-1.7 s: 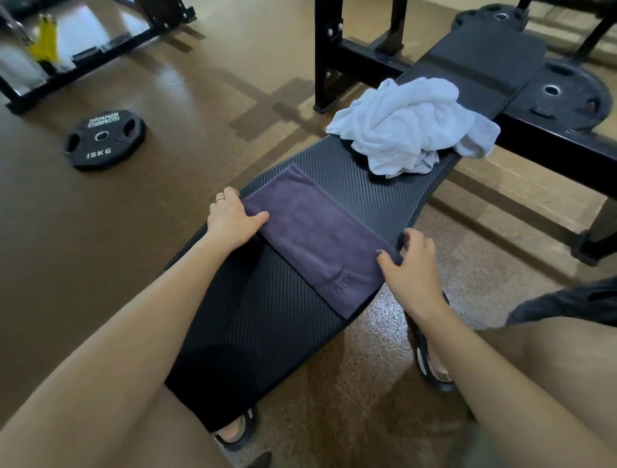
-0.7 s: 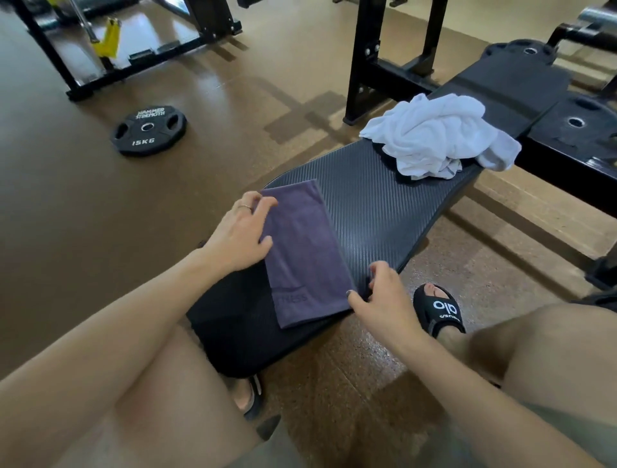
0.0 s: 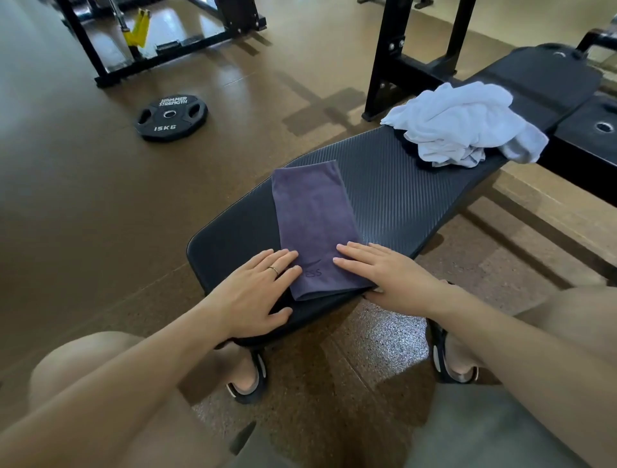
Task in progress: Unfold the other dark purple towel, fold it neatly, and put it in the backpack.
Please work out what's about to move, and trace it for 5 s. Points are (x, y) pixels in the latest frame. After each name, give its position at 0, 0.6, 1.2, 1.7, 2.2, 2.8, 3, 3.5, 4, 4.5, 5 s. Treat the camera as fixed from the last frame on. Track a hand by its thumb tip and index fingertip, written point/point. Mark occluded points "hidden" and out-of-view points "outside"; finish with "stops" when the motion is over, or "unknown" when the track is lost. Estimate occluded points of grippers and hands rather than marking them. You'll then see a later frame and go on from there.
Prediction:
dark purple towel: (317, 228) (316, 224) (315, 218) (316, 217) (315, 214) (314, 212) (312, 210) (314, 210) (312, 208) (311, 208) (310, 225)
left hand: (294, 307)/(301, 264) (314, 305)/(301, 272) (311, 274)/(302, 252) (302, 263)/(300, 267) (295, 234)/(291, 247) (293, 230)/(284, 236) (291, 228)/(282, 234) (290, 231)/(291, 229) (304, 257)/(297, 231) (294, 243)/(288, 236) (292, 229)/(283, 238)
right hand: (364, 292)/(336, 256) (358, 263)/(344, 259) (352, 236)/(356, 249) (352, 255)/(354, 254) (350, 227)/(367, 244) (350, 215)/(359, 234) (347, 215)/(358, 231) (349, 216)/(356, 208) (337, 256)/(326, 234) (350, 216)/(346, 212) (343, 215)/(343, 217)

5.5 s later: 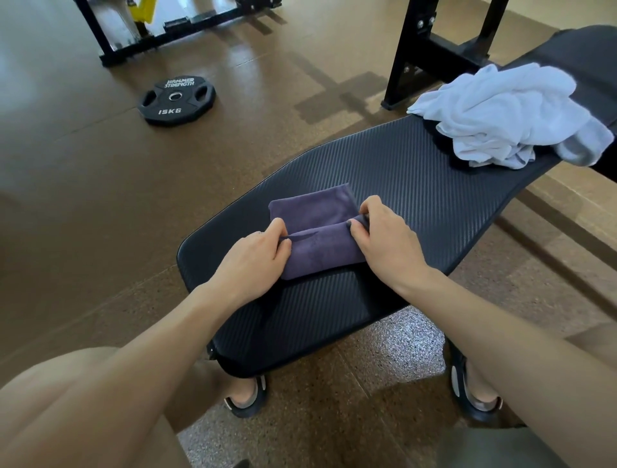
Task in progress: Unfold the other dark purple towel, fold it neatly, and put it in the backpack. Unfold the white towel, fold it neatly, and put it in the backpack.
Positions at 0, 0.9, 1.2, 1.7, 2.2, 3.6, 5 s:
dark purple towel: (318, 234) (319, 230) (317, 245) (332, 249) (350, 295) outside hidden
left hand: (286, 238)/(281, 244) (293, 252)/(285, 246) (278, 234)/(277, 239) (316, 257)/(312, 235) (344, 337)/(338, 280) outside outside
right hand: (353, 218)/(365, 222) (349, 234)/(344, 219) (342, 225)/(347, 220) (343, 227)/(351, 226) (373, 284)/(374, 257) outside outside

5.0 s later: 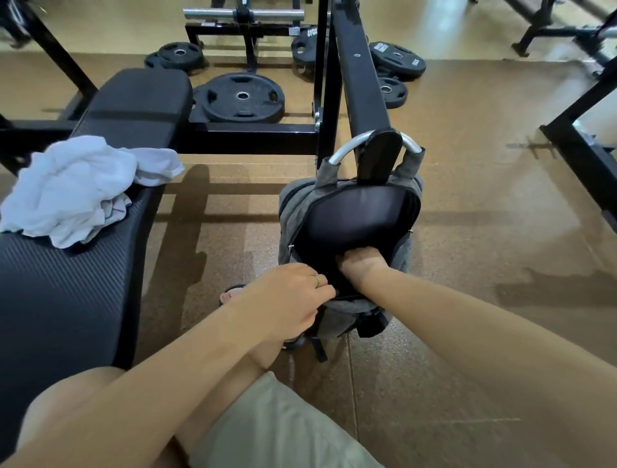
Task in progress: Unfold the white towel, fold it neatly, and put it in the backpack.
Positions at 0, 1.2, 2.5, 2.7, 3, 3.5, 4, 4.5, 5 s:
white towel: (69, 185) (67, 184) (18, 396) (20, 396) (8, 402) outside (13, 415) outside outside
left hand: (314, 310)/(326, 299) (69, 211)/(44, 189) outside outside outside outside outside outside outside
right hand: (346, 260)/(340, 255) (74, 186)/(74, 166) outside outside outside (12, 351)/outside outside outside outside

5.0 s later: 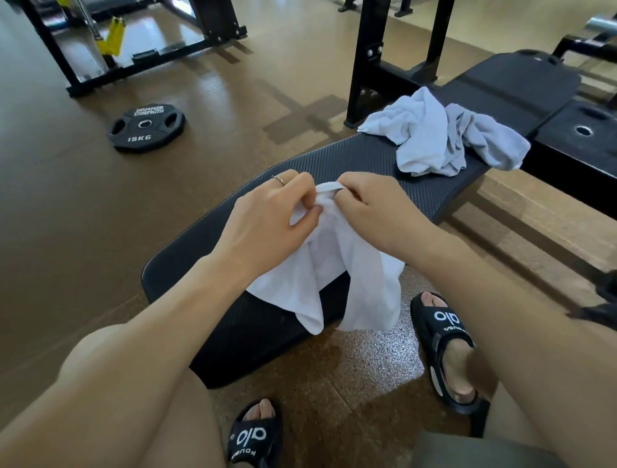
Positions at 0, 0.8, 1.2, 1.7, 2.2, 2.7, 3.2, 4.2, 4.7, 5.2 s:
white towel: (328, 256) (353, 266) (357, 263) (369, 212) (364, 176) (296, 218) (298, 191) (324, 165) (324, 145) (277, 133)
left hand: (316, 204)/(306, 205) (360, 232)/(349, 227) (350, 227)/(333, 230) (324, 219)/(307, 229) (300, 140)/(283, 157) (297, 111)/(307, 113) (258, 109)/(254, 121) (259, 179)/(247, 182) (192, 164)/(195, 169) (113, 74)/(136, 75)
right hand: (344, 192)/(357, 207) (357, 182)/(338, 177) (366, 147)/(360, 133) (448, 50)/(436, 26) (511, 62)/(509, 39) (316, 121)/(328, 106) (345, 123)/(326, 107) (340, 1)/(344, 27) (429, 6)/(428, 25) (432, 45)/(431, 45)

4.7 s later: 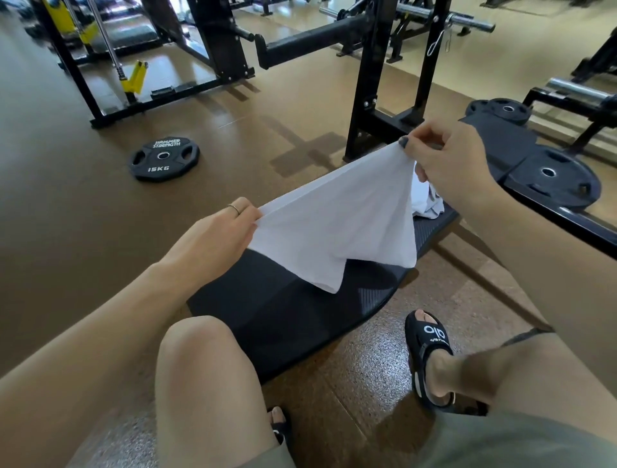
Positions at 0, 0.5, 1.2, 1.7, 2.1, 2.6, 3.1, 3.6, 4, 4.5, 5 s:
white towel: (342, 214) (312, 207) (314, 222) (306, 205) (307, 206) (298, 208) (287, 171) (307, 246) (305, 274) stops
left hand: (252, 223)/(249, 224) (211, 171)/(222, 169) (209, 167)/(222, 165) (201, 168)/(211, 163) (189, 156)/(205, 149) (194, 165)/(203, 164) (183, 117)/(194, 111) (237, 301)/(252, 300) (245, 341)/(259, 339) (306, 334)/(299, 311) (274, 349)/(279, 342)
right hand: (408, 140)/(407, 149) (410, 158)/(410, 158) (416, 157)/(422, 164) (417, 157)/(408, 155) (419, 140)/(410, 146) (394, 161)/(393, 161) (371, 109)/(372, 114) (383, 260)/(387, 265) (396, 313)/(388, 302) (327, 307)/(316, 278) (320, 340)/(307, 310)

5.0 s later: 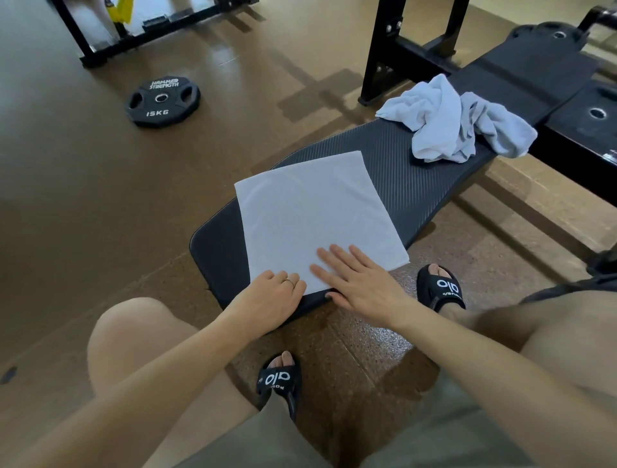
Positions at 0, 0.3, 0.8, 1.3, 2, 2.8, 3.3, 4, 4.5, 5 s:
white towel: (316, 222) (316, 222) (316, 222) (316, 222) (316, 222) (319, 220) (323, 237) (318, 236) (318, 232) (306, 225)
left hand: (281, 300)/(286, 293) (288, 297)/(295, 286) (301, 214)/(286, 185) (298, 224)/(277, 200) (292, 196)/(273, 174) (359, 213)/(378, 195) (353, 163)/(371, 160) (354, 161)/(358, 154) (347, 144)/(352, 145) (290, 128)/(304, 131)
right hand: (329, 291)/(316, 261) (331, 289)/(315, 265) (311, 229)/(309, 204) (317, 185)/(320, 162) (361, 168)/(372, 148) (395, 248)/(401, 250) (397, 253)/(399, 256) (397, 256)/(396, 256) (398, 257)/(397, 256) (384, 244)/(387, 242)

